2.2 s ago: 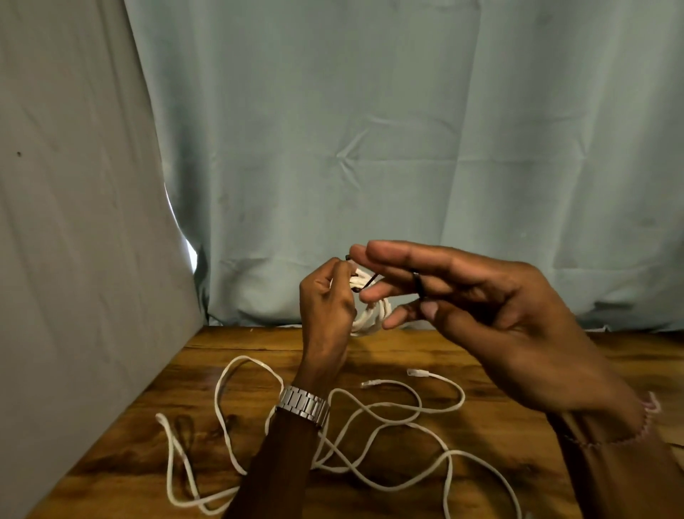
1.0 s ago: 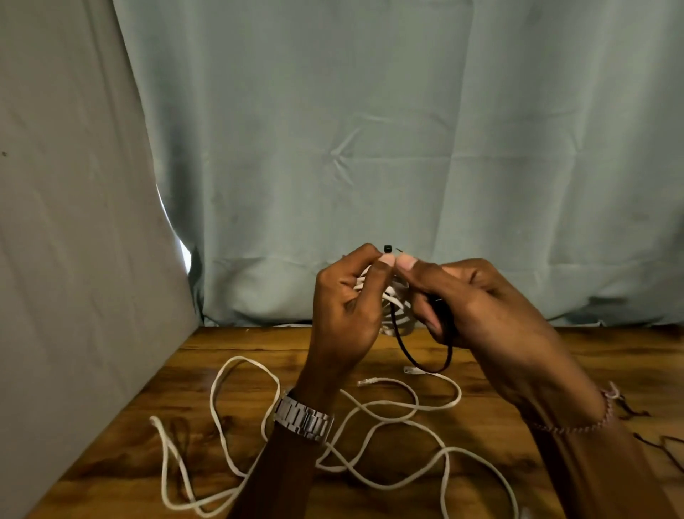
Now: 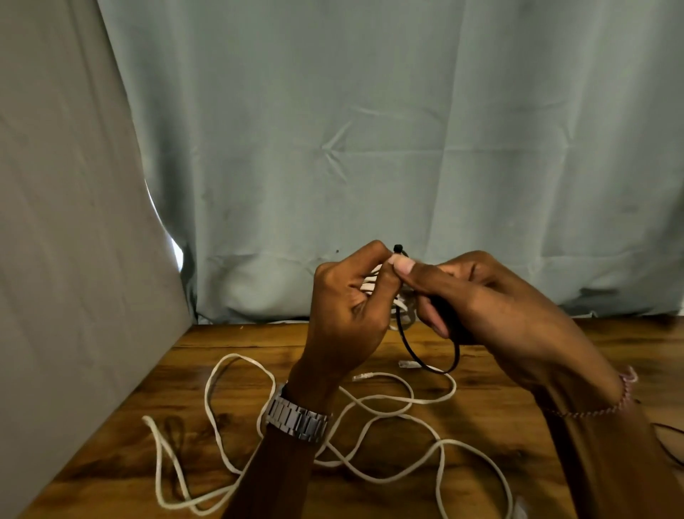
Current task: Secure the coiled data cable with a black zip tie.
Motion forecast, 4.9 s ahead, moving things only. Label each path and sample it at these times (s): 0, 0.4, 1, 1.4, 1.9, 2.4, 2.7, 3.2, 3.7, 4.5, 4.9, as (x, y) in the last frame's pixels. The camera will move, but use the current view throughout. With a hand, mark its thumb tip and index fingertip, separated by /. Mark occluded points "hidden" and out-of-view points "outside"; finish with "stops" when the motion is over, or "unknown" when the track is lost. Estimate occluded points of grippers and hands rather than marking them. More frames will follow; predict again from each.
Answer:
coiled white data cable: (393, 299) (393, 300) (391, 304) (404, 332) (401, 335) (386, 327) (389, 322) (394, 323) (398, 305) (389, 292) (403, 305)
black zip tie: (436, 370) (451, 374) (430, 370) (408, 348) (366, 315) (400, 260) (394, 252) (422, 252) (443, 247) (431, 240) (415, 266)
left hand: (392, 250)/(398, 276) (409, 264)/(407, 285) (405, 262)/(410, 285) (413, 276)/(429, 295) (416, 281)/(421, 300) (399, 265)/(394, 295) (386, 260)/(394, 289) (396, 265)/(398, 292) (393, 271)/(390, 288) (385, 256)/(391, 261) (395, 262)/(398, 273)
right hand: (395, 255)/(437, 335) (400, 265)/(457, 339) (408, 247)/(420, 325) (418, 262)/(403, 240) (420, 272)/(404, 259) (480, 221)/(483, 215) (426, 244)/(402, 262) (436, 230)/(424, 245) (491, 206)/(472, 219) (463, 204)/(446, 219) (416, 246)/(411, 234)

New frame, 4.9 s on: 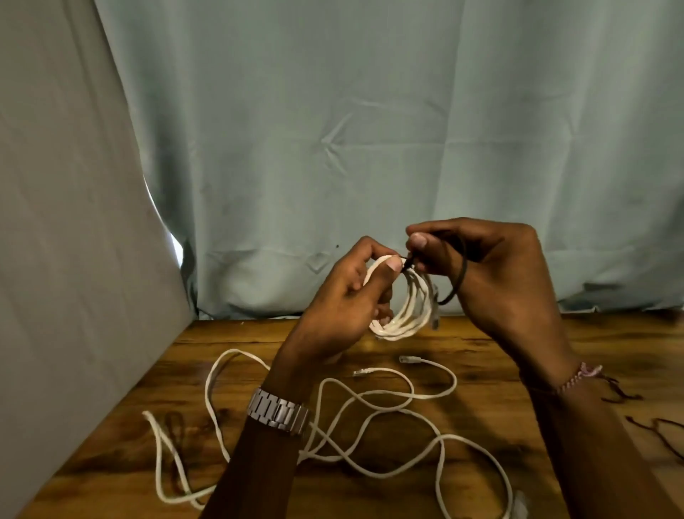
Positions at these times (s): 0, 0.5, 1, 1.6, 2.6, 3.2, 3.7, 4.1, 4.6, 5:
coiled white data cable: (403, 300) (421, 319) (409, 312) (399, 299) (385, 288) (399, 297) (402, 295) (392, 295) (400, 298) (399, 297)
black zip tie: (415, 260) (430, 266) (431, 253) (438, 265) (387, 265) (403, 276) (409, 282) (404, 284) (406, 293) (420, 270)
left hand: (394, 256)/(397, 267) (415, 282)/(417, 291) (412, 276)/(406, 289) (398, 253)/(395, 269) (388, 258)/(383, 262) (404, 264)/(400, 266) (413, 269)/(402, 259) (410, 271)/(395, 261) (417, 274)/(403, 263) (418, 276)/(405, 263)
right hand: (415, 239)/(411, 227) (430, 235)/(423, 232) (435, 230)/(421, 226) (418, 249)/(403, 237) (413, 317)/(364, 276) (399, 282)/(406, 249) (397, 281)/(402, 260) (392, 280)/(379, 252) (400, 274)/(391, 247) (394, 271)/(388, 250)

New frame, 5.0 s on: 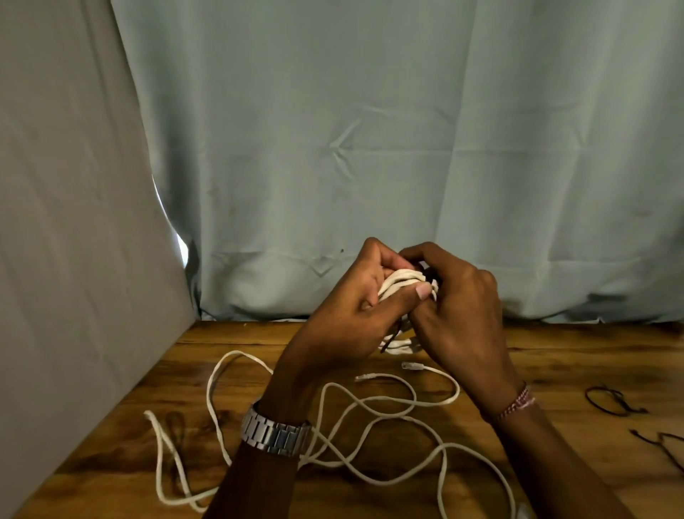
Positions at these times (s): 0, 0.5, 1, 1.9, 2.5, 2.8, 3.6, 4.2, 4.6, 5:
coiled white data cable: (406, 304) (406, 302) (409, 302) (418, 314) (415, 305) (412, 292) (395, 286) (402, 292) (421, 304) (422, 302)
black zip tie: (427, 277) (424, 275) (426, 273) (437, 253) (435, 258) (424, 251) (397, 255) (403, 253) (424, 263) (427, 266)
left hand: (426, 283)/(413, 270) (421, 281)/(408, 267) (422, 284)/(409, 270) (425, 287)/(412, 277) (418, 275)/(404, 266) (410, 261)/(403, 257) (391, 245)/(391, 257) (395, 251)/(394, 263) (413, 270)/(413, 276) (408, 273)/(421, 271)
right hand: (401, 278)/(396, 256) (408, 281)/(400, 244) (405, 287)/(394, 239) (444, 248)/(430, 223) (463, 237)/(457, 224) (443, 245)/(440, 235) (398, 303)/(378, 292) (407, 273)/(420, 232) (422, 280)/(416, 256) (418, 278)/(420, 254)

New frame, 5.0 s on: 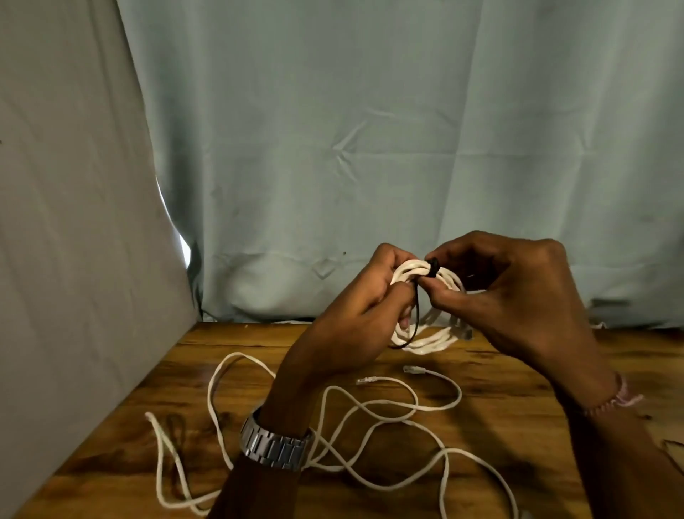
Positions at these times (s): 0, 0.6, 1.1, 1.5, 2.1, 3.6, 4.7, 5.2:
coiled white data cable: (426, 306) (419, 305) (420, 300) (414, 299) (411, 293) (403, 287) (387, 275) (386, 274)
black zip tie: (432, 270) (430, 275) (430, 248) (432, 249) (426, 256) (412, 251) (390, 242) (393, 241)
left hand: (412, 277)/(425, 274) (418, 273)/(416, 274) (433, 271)/(428, 258) (424, 264)/(431, 258) (418, 263)/(424, 254) (406, 249)/(401, 251) (386, 237)/(382, 241) (389, 240)/(385, 239)
right hand: (422, 282)/(425, 258) (406, 288)/(433, 272) (420, 280)/(439, 265) (417, 311)/(420, 257) (438, 247)/(422, 269) (410, 275)/(414, 273) (408, 270)/(426, 246) (409, 263)/(407, 253)

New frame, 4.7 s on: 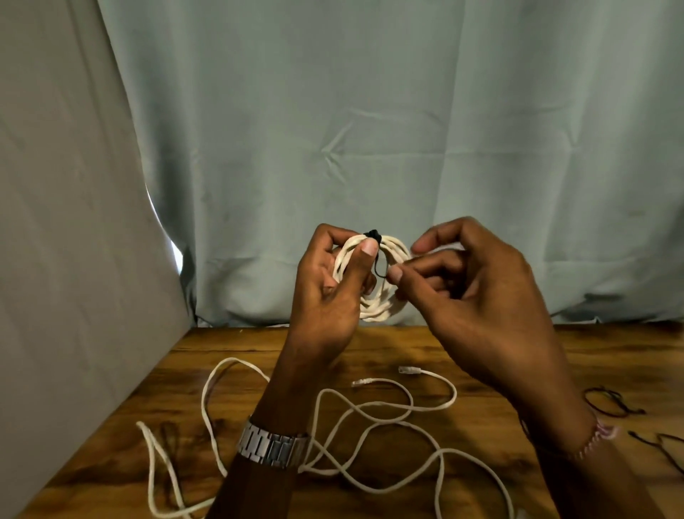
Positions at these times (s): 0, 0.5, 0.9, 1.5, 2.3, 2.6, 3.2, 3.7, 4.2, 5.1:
coiled white data cable: (373, 277) (372, 275) (382, 283) (393, 293) (392, 295) (394, 298) (389, 302) (389, 297) (395, 290) (393, 282)
black zip tie: (374, 244) (378, 242) (391, 249) (407, 256) (398, 252) (395, 253) (389, 259) (392, 260) (410, 276) (417, 277)
left hand: (371, 239)/(368, 243) (374, 242)/(371, 241) (389, 254)/(385, 250) (403, 266)/(398, 265) (387, 256)/(389, 266) (385, 255)/(391, 267) (381, 252)/(391, 264) (382, 260)/(385, 259) (401, 277)/(404, 262) (413, 283)/(408, 271)
right hand: (392, 272)/(410, 247) (395, 264)/(393, 254) (394, 268)/(425, 232) (396, 266)/(404, 222) (413, 245)/(429, 222) (421, 248)/(421, 228) (424, 264)/(409, 244) (420, 266)/(412, 247) (440, 273)/(417, 254) (436, 277)/(423, 268)

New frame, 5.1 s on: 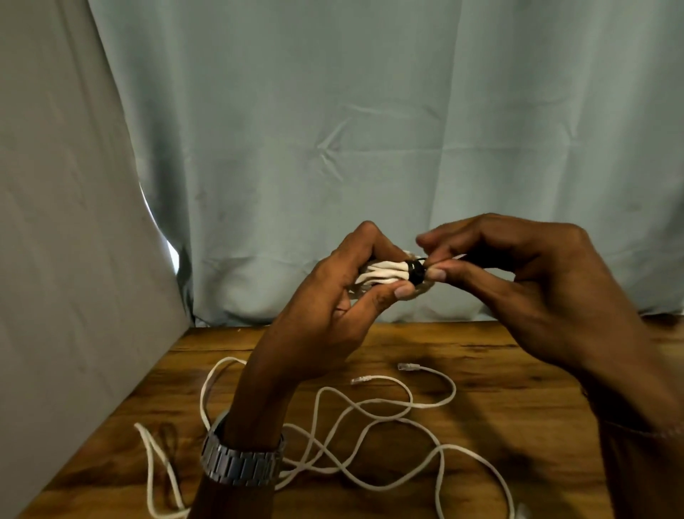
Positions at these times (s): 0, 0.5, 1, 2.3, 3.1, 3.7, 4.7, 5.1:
coiled white data cable: (392, 277) (394, 284) (396, 293) (411, 301) (421, 306) (409, 295) (403, 281) (408, 265)
black zip tie: (416, 272) (417, 279) (422, 290) (429, 295) (438, 298) (427, 287) (420, 268) (423, 258)
left hand: (412, 279)/(406, 266) (412, 284)/(409, 269) (417, 293)/(414, 280) (425, 302)/(421, 285) (436, 307)/(425, 285) (422, 294)/(417, 274) (421, 285)/(418, 280) (411, 277)/(412, 263)
right hand: (436, 272)/(422, 263) (446, 273)/(430, 265) (443, 280)/(427, 280) (456, 286)/(435, 276) (452, 298)/(447, 268) (444, 280)/(438, 284) (421, 282)/(416, 267) (418, 269)/(428, 267)

